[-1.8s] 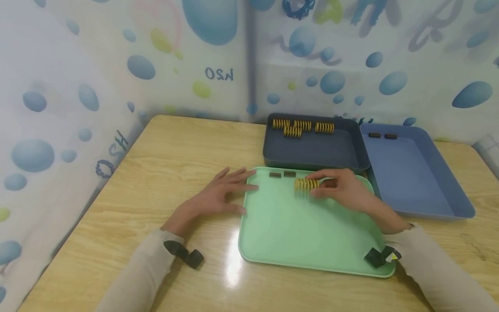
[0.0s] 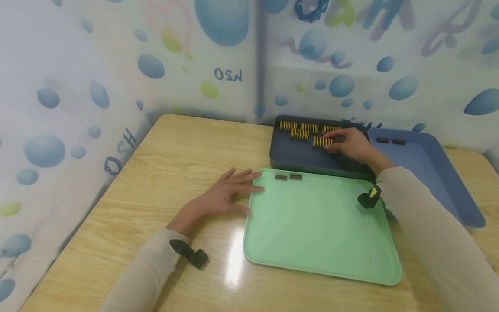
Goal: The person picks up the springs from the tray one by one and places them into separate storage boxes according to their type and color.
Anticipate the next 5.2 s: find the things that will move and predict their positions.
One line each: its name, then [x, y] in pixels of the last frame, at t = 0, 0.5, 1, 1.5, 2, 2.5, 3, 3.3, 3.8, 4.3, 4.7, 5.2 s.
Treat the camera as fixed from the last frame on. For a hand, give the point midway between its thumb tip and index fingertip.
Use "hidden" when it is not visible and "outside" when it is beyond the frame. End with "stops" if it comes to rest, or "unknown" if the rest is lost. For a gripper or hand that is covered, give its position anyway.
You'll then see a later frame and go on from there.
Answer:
right hand: [320, 142] [319, 138] [320, 137] [321, 134] [325, 128] [323, 137] [313, 160] [304, 173] [295, 182] stops

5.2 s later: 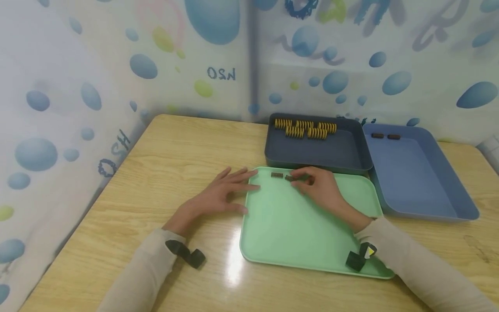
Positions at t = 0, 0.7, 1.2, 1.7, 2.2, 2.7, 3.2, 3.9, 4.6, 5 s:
small brown spring: [292, 179] [290, 182] [294, 180] [320, 163] [343, 151] [372, 136] [380, 132] [372, 140] stops
right hand: [287, 180] [286, 183] [291, 182] [316, 165] [340, 151] [367, 138] [377, 134] [369, 139] stops

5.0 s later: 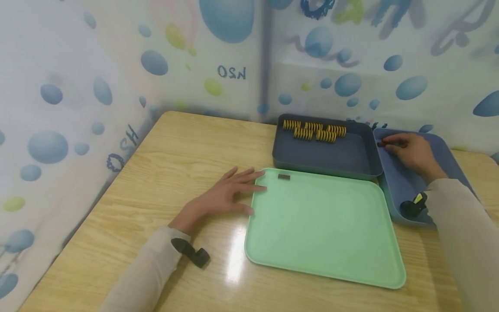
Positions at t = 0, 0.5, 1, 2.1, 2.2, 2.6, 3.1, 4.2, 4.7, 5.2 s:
right hand: [381, 143] [382, 136] [385, 134] [323, 156] [316, 157] [293, 165] [282, 177] [279, 183] stops

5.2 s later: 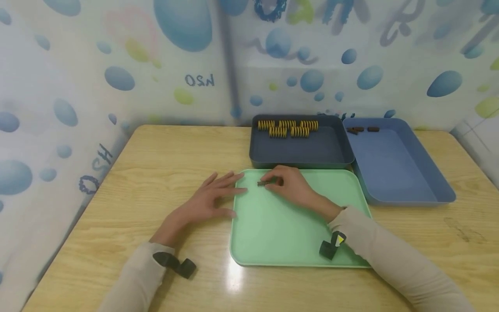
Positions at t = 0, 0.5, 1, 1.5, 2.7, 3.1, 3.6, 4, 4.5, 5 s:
small brown spring: [264, 183] [264, 182] [281, 171] [307, 158] [362, 129] [370, 128] [373, 128] [369, 136] stops
right hand: [259, 184] [261, 182] [279, 171] [306, 158] [359, 129] [367, 126] [367, 129] [368, 135] stops

